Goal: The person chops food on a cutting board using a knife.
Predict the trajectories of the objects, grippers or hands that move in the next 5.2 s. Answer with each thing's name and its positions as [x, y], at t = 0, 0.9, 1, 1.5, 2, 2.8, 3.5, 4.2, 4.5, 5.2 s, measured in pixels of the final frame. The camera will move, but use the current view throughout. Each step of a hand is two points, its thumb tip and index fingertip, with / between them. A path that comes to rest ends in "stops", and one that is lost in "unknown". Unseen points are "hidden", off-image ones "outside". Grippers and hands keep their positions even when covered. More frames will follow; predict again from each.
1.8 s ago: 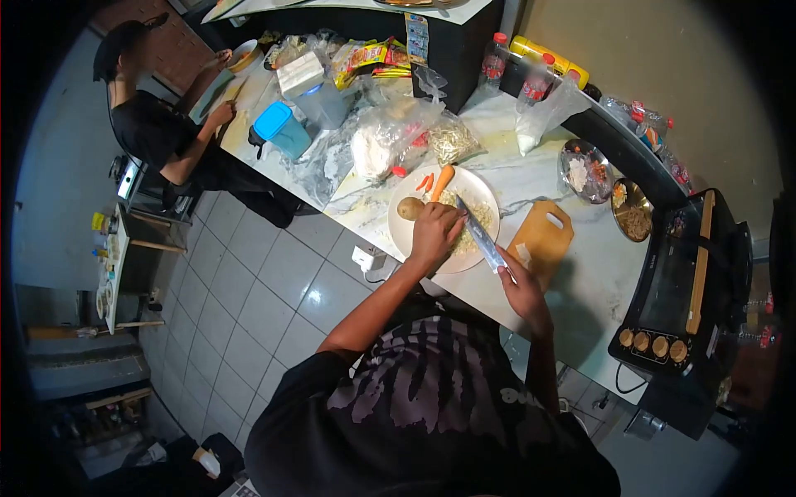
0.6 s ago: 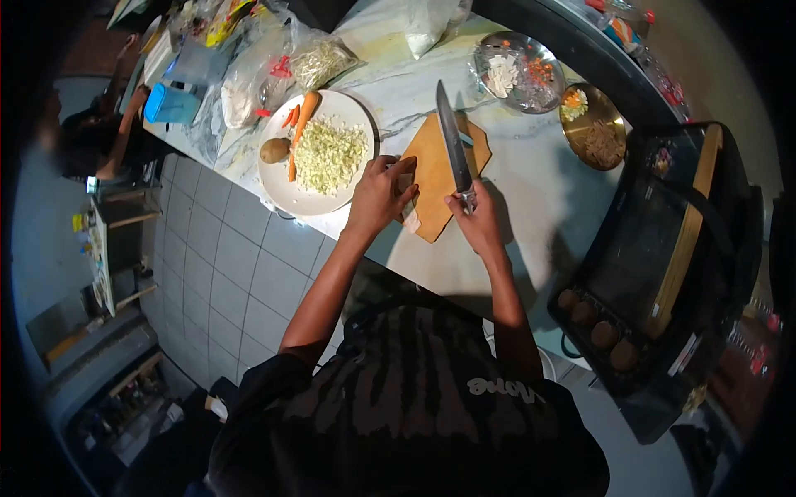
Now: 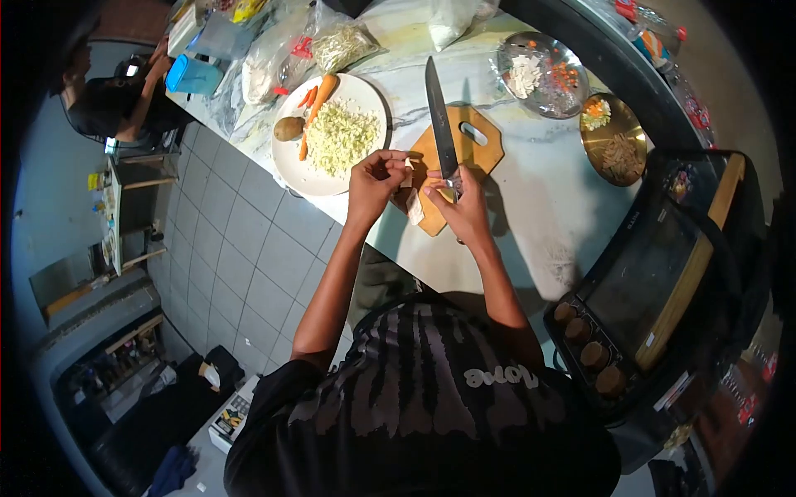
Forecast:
large kitchen knife: [444, 137] [498, 132] [500, 138] [476, 173] [450, 173] [456, 174] [456, 171] [452, 164] [452, 178] [452, 176]
pale cabbage stem piece: [407, 174] [454, 156] [456, 160] [445, 159] [441, 158] [444, 154] [440, 153] [440, 155] [438, 159] [436, 170]
left hand: [404, 164]/[406, 155] [450, 148]/[457, 143] [452, 153]/[458, 147] [439, 154]/[450, 136] [435, 139]/[450, 131] [432, 142]/[451, 133] [430, 175]/[445, 159] [436, 173]/[440, 163] [440, 169]/[435, 158] [442, 172]/[441, 159]
right hand: [424, 184]/[438, 172] [454, 157]/[474, 155] [456, 166]/[476, 164] [454, 220]/[477, 200] [443, 229]/[454, 198] [459, 231]/[465, 197] [459, 229]/[465, 193] [456, 216]/[461, 183] [457, 221]/[463, 189] [457, 227]/[464, 189]

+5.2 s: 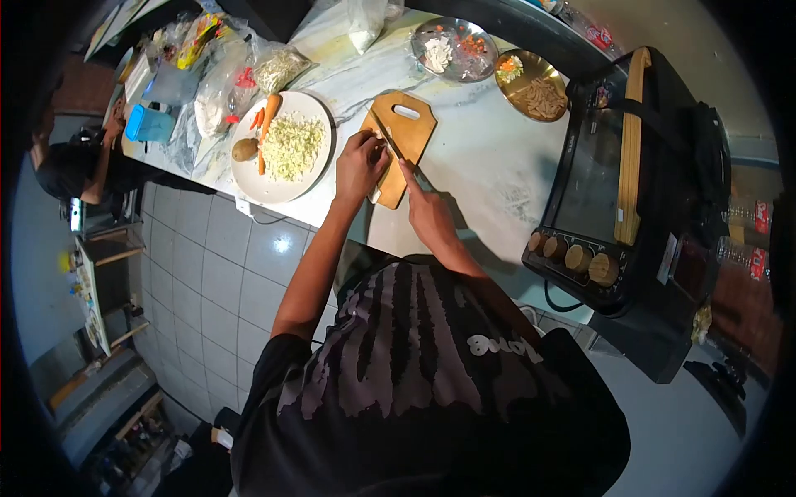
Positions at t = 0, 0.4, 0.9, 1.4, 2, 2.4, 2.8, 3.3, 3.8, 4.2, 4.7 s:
large kitchen knife: [396, 149] [396, 149] [425, 142] [415, 155] [410, 159] [409, 159] stops
left hand: [387, 149]/[382, 139] [385, 147]/[374, 138] [389, 145]/[390, 133] [404, 138]/[401, 131] [400, 141]/[400, 136] [402, 141]/[404, 135] [401, 140]/[404, 135] [400, 137]/[403, 130] [398, 137]/[401, 133] stops
right hand: [413, 195]/[408, 157] [419, 193]/[407, 153] [427, 185]/[433, 154] [408, 199]/[421, 174] [398, 201]/[412, 179] [397, 199]/[411, 177] [400, 203]/[412, 175] [398, 201]/[409, 178] [403, 211]/[411, 177] [391, 202]/[404, 176] [392, 205]/[406, 175]

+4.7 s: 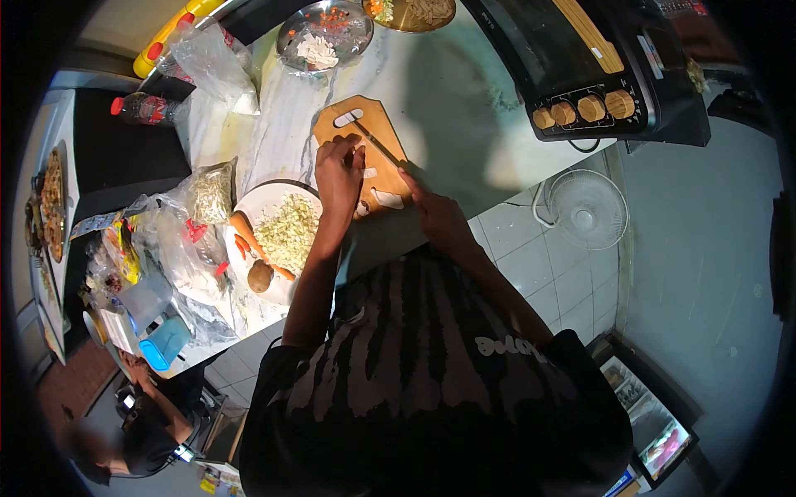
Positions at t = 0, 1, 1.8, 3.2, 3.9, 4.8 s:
large kitchen knife: [388, 154] [381, 161] [379, 162] [388, 158] [400, 157] [330, 226]
left hand: [361, 147]/[359, 139] [355, 147]/[351, 144] [355, 148]/[350, 144] [357, 147]/[353, 141] [366, 145]/[359, 121] [288, 236]/[281, 225]
right hand: [418, 197]/[405, 165] [409, 198]/[396, 170] [406, 202]/[394, 176] [415, 197]/[403, 171] [429, 187]/[420, 161] [370, 235]/[344, 216]

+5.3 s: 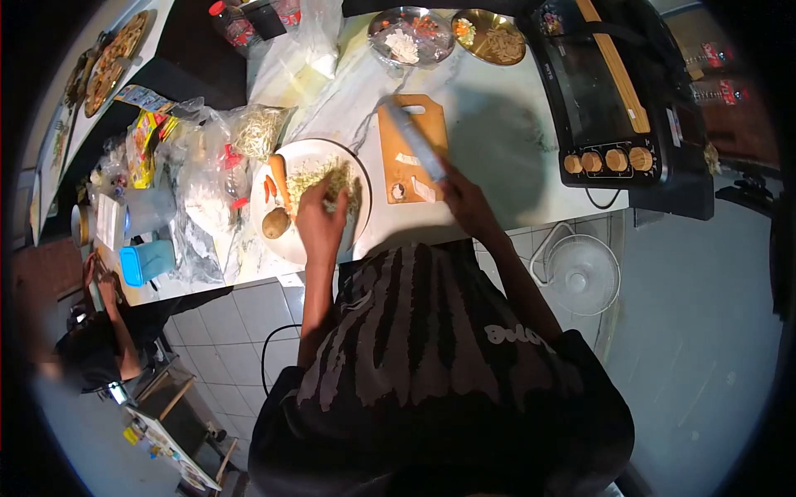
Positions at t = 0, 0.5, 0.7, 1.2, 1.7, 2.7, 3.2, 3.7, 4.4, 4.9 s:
large kitchen knife: [419, 147] [477, 166] [473, 170] [460, 170] [437, 193] [436, 185] [432, 183] [420, 181] [412, 178] [419, 179]
pale cabbage stem piece: [423, 190] [423, 190] [424, 193] [420, 187] [420, 187] [417, 187] [417, 187] [411, 185] stops
left hand: [343, 187]/[330, 170] [415, 160]/[411, 145] [423, 184]/[414, 174] [417, 179]/[409, 172] [405, 198]/[407, 167] [401, 195]/[399, 161] [403, 191]/[400, 161] [400, 191]/[389, 172] [409, 194]/[409, 182] [408, 193]/[408, 181]
right hand: [440, 184]/[430, 156] [480, 202]/[490, 176] [477, 207]/[482, 185] [474, 212]/[476, 183] [472, 223]/[456, 198] [468, 212]/[452, 191] [467, 211]/[448, 187] [458, 207]/[440, 185] [453, 200]/[430, 181] [462, 200]/[434, 180]

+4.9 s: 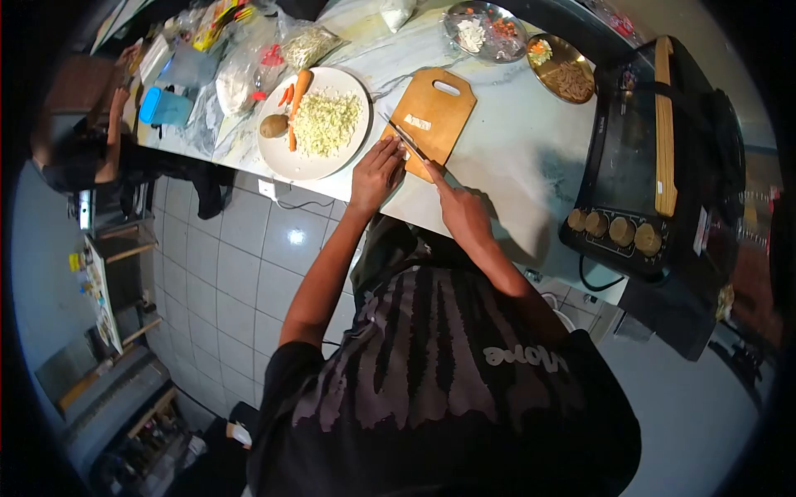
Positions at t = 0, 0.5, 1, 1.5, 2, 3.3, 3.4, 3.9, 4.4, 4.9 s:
large kitchen knife: [415, 149] [416, 145] [445, 123] [425, 157] [429, 173] [426, 161] [426, 161] [429, 164] stops
left hand: [399, 157]/[403, 145] [404, 154]/[406, 143] [413, 139]/[409, 131] [406, 148]/[412, 139] [408, 144]/[410, 138] [395, 138]/[414, 122] [394, 139]/[408, 128] [394, 137]/[405, 130] [390, 138]/[403, 132] [407, 127]/[415, 118]
right hand: [447, 191]/[428, 156] [446, 184]/[433, 150] [453, 170]/[456, 135] [437, 209]/[439, 180] [433, 227]/[441, 200] [452, 206]/[446, 173] [449, 200]/[444, 171] [452, 193]/[451, 184] [457, 191]/[458, 183] [455, 194]/[460, 189]

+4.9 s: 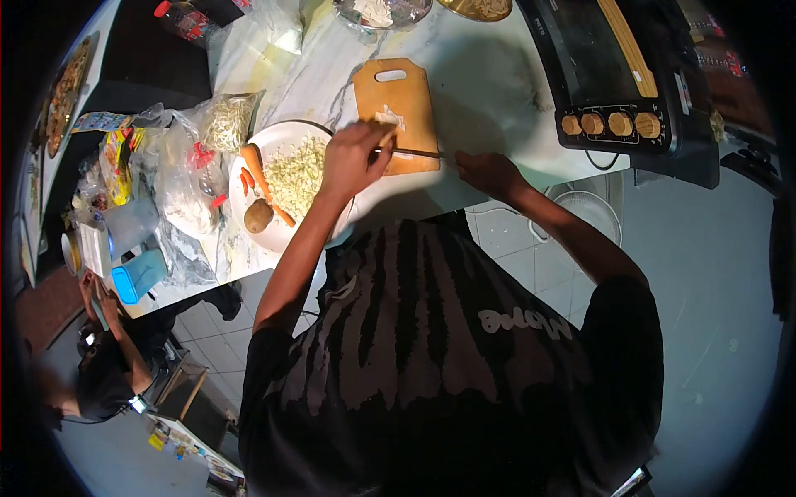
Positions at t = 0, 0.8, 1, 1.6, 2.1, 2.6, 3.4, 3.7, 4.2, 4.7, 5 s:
large kitchen knife: [423, 153] [431, 153] [425, 156] [421, 156] [418, 156] [409, 149] [419, 130] [443, 163] [446, 198] [437, 191] [434, 186]
left hand: [390, 139]/[391, 126] [414, 117]/[413, 80] [406, 121]/[400, 97] [403, 175]/[401, 155] [403, 173]/[401, 154] [401, 170]/[399, 154] [403, 169]/[407, 150] [402, 166]/[400, 156] stops
right hand: [461, 167]/[462, 159] [455, 166]/[461, 163] [453, 170]/[460, 167] [451, 178]/[458, 169] [449, 174]/[457, 166] [439, 167]/[448, 158] [451, 154]/[455, 146] [482, 199]/[471, 173] [472, 242]/[464, 209] [468, 241]/[455, 198] [462, 241]/[456, 198]

